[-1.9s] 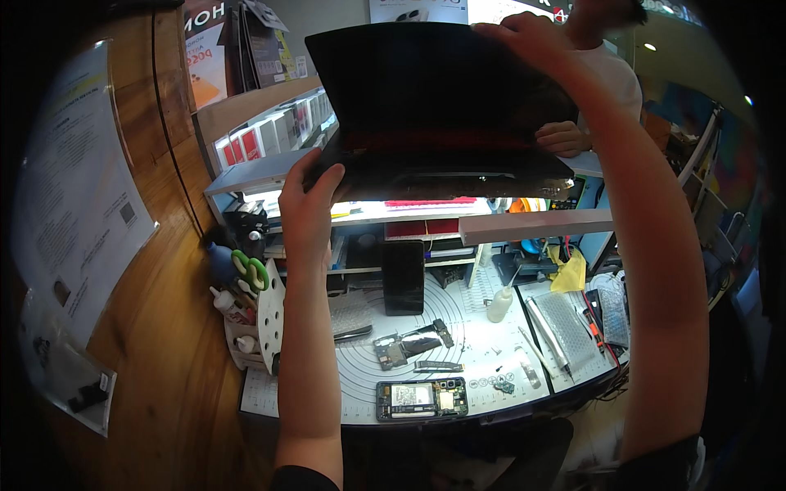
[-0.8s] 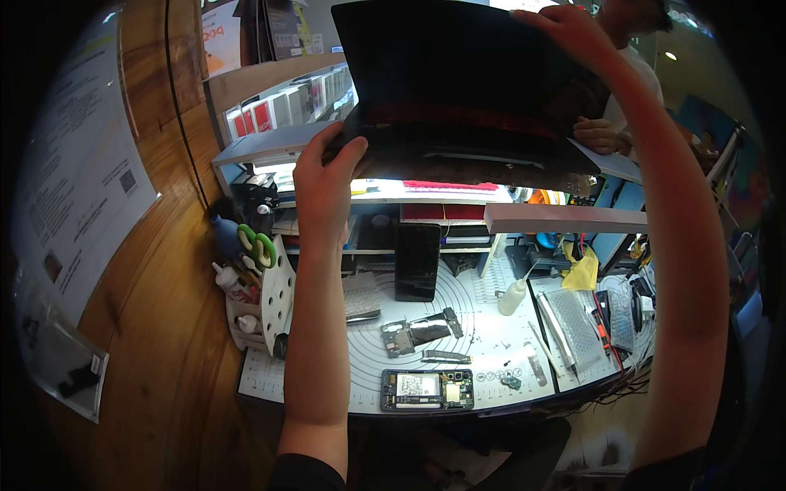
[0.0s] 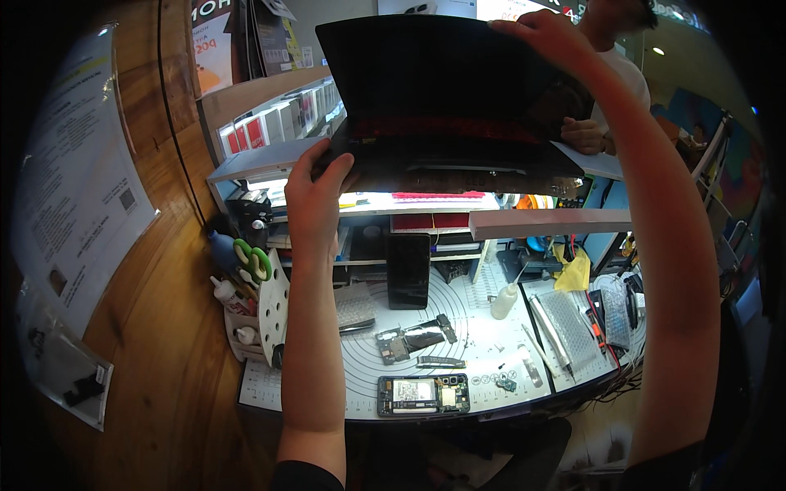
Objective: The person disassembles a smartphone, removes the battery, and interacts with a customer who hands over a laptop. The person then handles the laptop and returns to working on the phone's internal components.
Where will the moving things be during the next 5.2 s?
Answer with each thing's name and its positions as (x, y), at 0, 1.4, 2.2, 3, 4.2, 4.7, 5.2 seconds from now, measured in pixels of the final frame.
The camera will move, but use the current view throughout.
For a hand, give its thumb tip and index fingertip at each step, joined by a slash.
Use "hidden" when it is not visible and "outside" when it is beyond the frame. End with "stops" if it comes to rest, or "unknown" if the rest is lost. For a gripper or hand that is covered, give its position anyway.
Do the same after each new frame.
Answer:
black laptop: (452, 123) (435, 127) (454, 132) (460, 133) (448, 124) stops
right hand: (495, 27)/(526, 39) (513, 40)/(525, 46) (502, 31)/(532, 45) (515, 22)/(553, 43) (503, 44)/(521, 46) (500, 40)/(529, 50) (495, 48)/(523, 61)

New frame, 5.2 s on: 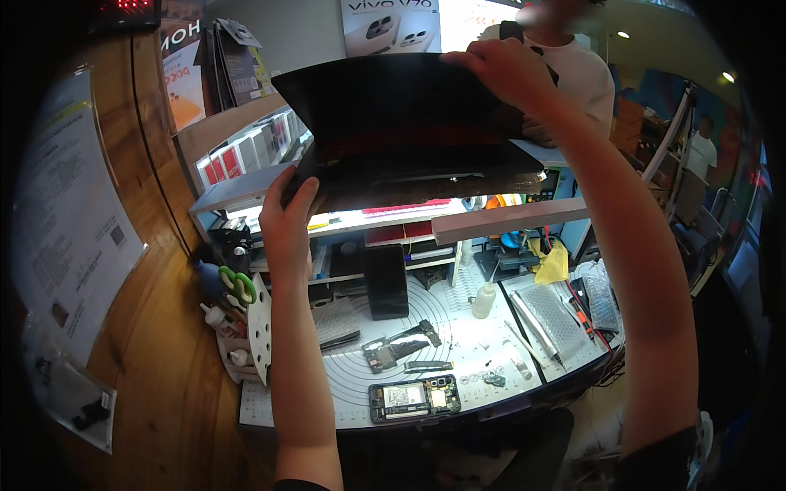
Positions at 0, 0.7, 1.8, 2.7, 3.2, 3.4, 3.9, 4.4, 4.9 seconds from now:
black laptop: (411, 137) (415, 144) (392, 157) (414, 155) stops
left hand: (313, 180)/(298, 166) (308, 182)/(286, 163) (303, 186)/(295, 168) (272, 193)/(277, 183) (281, 317)/(290, 305) (298, 338)/(306, 327) (320, 300)/(323, 316) (331, 299)/(331, 296) (320, 302)/(319, 302)
right hand: (447, 58)/(478, 65) (459, 102)/(478, 102) (468, 170)/(480, 164) (620, 339)/(623, 316) (540, 455)/(553, 443) (526, 460)/(548, 441) (531, 450)/(551, 427) (536, 445)/(556, 424) (542, 429)/(561, 411)

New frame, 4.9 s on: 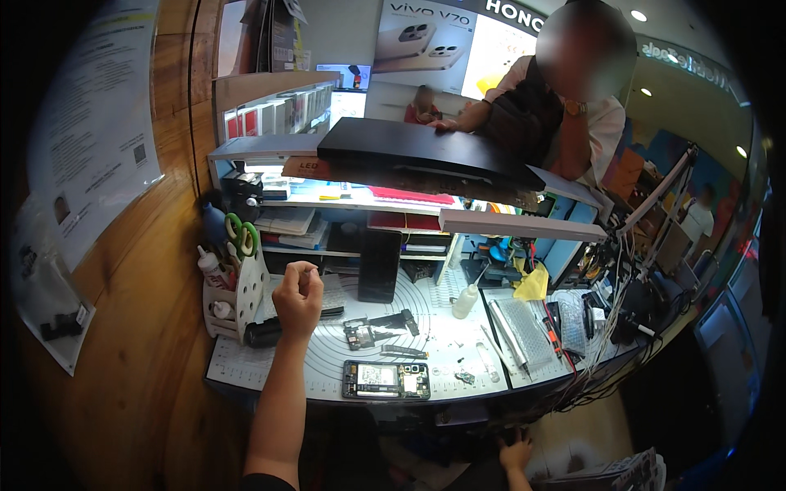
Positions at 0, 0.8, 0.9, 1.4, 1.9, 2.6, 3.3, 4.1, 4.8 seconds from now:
left hand: (313, 271)/(312, 270) (311, 270)/(310, 272) (314, 270)/(313, 273) (314, 270)/(314, 276) (314, 271)/(313, 276) (313, 272)/(312, 278) (311, 196)/(302, 167) (297, 256)/(292, 238) (312, 255)/(310, 265)

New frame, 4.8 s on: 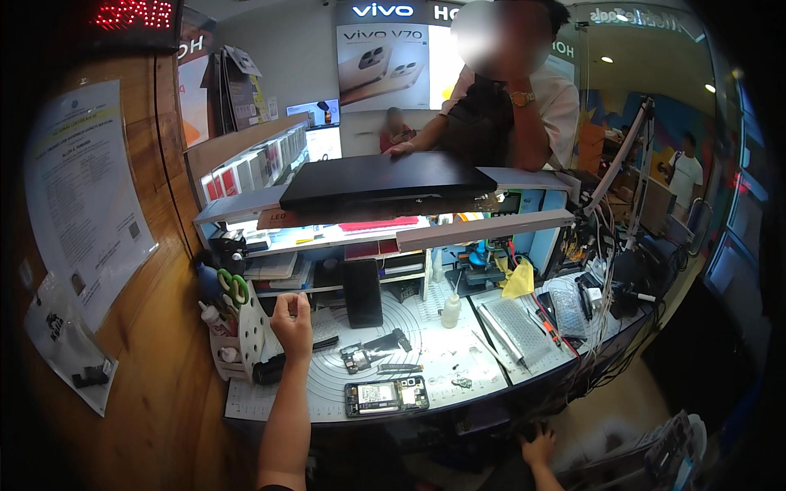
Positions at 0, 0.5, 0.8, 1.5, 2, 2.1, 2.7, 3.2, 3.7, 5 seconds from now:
left hand: (300, 294)/(301, 303) (295, 301)/(272, 283) (296, 301)/(265, 281) (293, 300)/(263, 281) (292, 301)/(262, 281) (292, 300)/(262, 281) (293, 299)/(263, 281) (280, 335)/(218, 324) (296, 289)/(289, 289) (304, 271)/(286, 270)
right hand: (518, 438)/(537, 422) (525, 436)/(551, 420) (529, 435)/(553, 422) (531, 434)/(551, 426) stops

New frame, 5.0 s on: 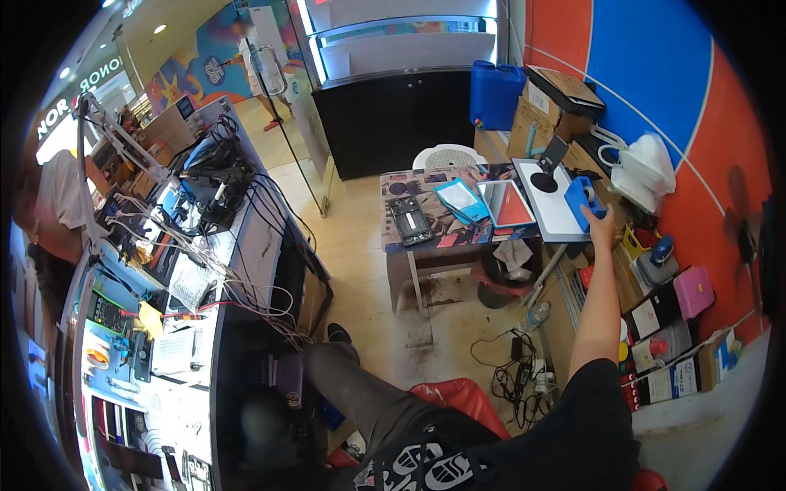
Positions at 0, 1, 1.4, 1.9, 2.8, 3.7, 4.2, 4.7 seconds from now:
blue tape dispenser: (585, 203) (454, 183) stops
black phone stand: (549, 166) (549, 166) (538, 166) (609, 201) (615, 194) hidden hidden hidden
white-backed laptop screen panel: (553, 203) (553, 203) (553, 203) (553, 203) (553, 176) (471, 228) (393, 246) (387, 244)
left hand: outside (117, 474)/(114, 478) (124, 446)/(119, 454) (127, 445)/(123, 446) (247, 378)/(235, 362) (319, 295)/(312, 264) (320, 319)/(299, 285) (320, 313)/(301, 276)
right hand: (587, 208)/(605, 206) (511, 189)/(528, 186) (540, 154)/(550, 165) (608, 191)/(613, 195) (604, 182)/(603, 189) (532, 62)/(536, 73) (388, 57)/(403, 68) (370, 63)/(388, 74)

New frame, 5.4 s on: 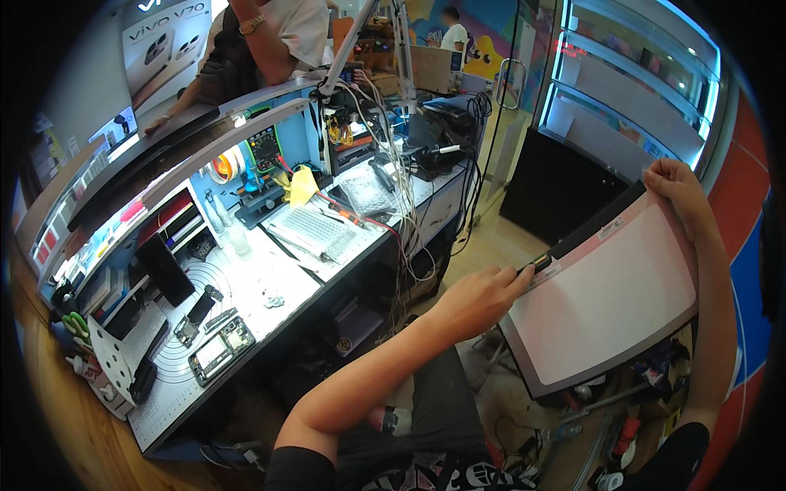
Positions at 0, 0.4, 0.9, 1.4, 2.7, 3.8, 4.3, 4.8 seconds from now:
white-backed laptop screen panel: (602, 295) (602, 296) (604, 296) (603, 297) (518, 273) (535, 313) (649, 343) hidden
left hand: (502, 298)/(527, 267) (501, 299)/(525, 269) (502, 298)/(526, 269) (503, 302)/(524, 272) (437, 310)/(446, 304) (360, 401)/(368, 369) (343, 403)/(335, 388) (344, 403)/(335, 389)
right hand: (644, 170)/(649, 183) (644, 171)/(650, 184) (645, 173)/(650, 186) (645, 172)/(649, 185) (640, 284)/(635, 274) (547, 354)/(544, 350) (645, 355)/(639, 355) (601, 382)/(594, 388)

